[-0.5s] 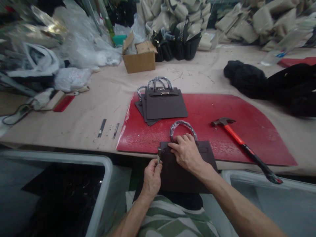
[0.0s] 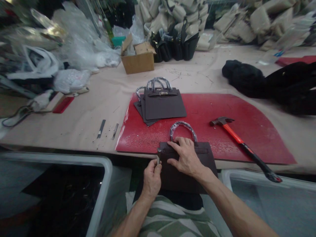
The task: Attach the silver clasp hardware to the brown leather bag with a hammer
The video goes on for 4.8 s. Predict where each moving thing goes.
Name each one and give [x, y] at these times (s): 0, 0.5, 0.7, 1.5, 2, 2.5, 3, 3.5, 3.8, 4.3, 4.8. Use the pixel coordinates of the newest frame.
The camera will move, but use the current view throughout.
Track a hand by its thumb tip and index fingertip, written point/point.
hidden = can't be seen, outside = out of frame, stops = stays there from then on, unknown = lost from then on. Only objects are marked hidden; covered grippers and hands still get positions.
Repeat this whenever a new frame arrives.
metal punch tool: [159, 157] [158, 155] [149, 159] [154, 151] [156, 152] [154, 156] [153, 156] [156, 152] [159, 150] [160, 148] [162, 148]
left hand: [159, 163]/[161, 163] [159, 162]/[161, 161] [154, 163]/[156, 160] [161, 152]/[161, 149] [164, 151]/[164, 149] [162, 154]/[162, 151] [161, 154]/[162, 150] [163, 151]/[166, 148] [165, 150]/[168, 147] stops
right hand: [169, 160]/[168, 142] [167, 157]/[168, 143] [168, 157]/[168, 143] [168, 158]/[168, 142] [168, 157]/[168, 143] [168, 157]/[169, 142] [168, 157]/[168, 143] [169, 156]/[169, 143] [168, 157]/[168, 143] [173, 145]/[173, 138] [170, 133]/[172, 134]

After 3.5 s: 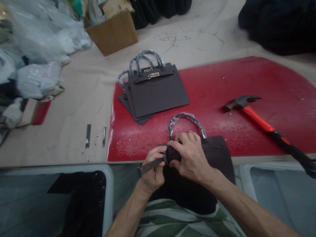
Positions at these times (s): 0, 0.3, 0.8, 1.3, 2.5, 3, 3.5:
claw hammer with orange and black handle: [269, 130] [269, 130] [269, 130] [269, 130] [267, 148] hidden [274, 158]
metal punch tool: [152, 165] [155, 161] [157, 158] [159, 159] [167, 150] [169, 150] [165, 149]
brown leather bag panel with wrapped handle: [198, 171] [200, 171] [203, 177] [203, 180] [210, 196] stops
left hand: [161, 161]/[164, 157] [164, 159]/[167, 156] [165, 160]/[168, 157] [165, 160]/[168, 156] [168, 155]/[172, 150] [168, 156]/[174, 151] [168, 154]/[172, 148]
right hand: [171, 160]/[169, 145] [170, 161]/[168, 145] [175, 146]/[174, 138] [169, 131]/[171, 132] [259, 143]/[265, 144] unknown

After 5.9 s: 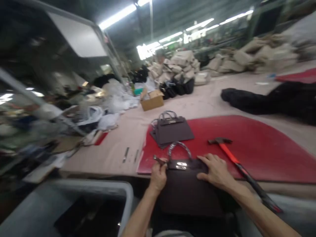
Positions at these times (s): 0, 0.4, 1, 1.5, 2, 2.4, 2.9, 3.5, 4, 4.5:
claw hammer with orange and black handle: [238, 165] [238, 165] [238, 165] [238, 165] [238, 165] [238, 165] [238, 165] [238, 165] [238, 165] [243, 169]
metal punch tool: [159, 161] [159, 165] [158, 165] [180, 167] [187, 168] [191, 172] [191, 174] [191, 173] [194, 168] [200, 166]
left hand: [166, 165]/[168, 162] [165, 167]/[167, 165] [166, 167]/[167, 166] [190, 169]/[191, 166] [196, 171]/[197, 167] [198, 173]/[200, 168] [197, 173]/[200, 170] [197, 172]/[201, 169] [199, 171]/[203, 168] [200, 172]/[204, 169]

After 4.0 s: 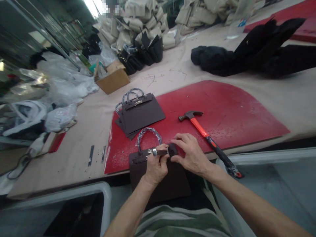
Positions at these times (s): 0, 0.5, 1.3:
metal punch tool: [160, 152] [166, 147] [168, 148]
right hand: [174, 155]/[174, 142] [199, 141]/[202, 140] unknown

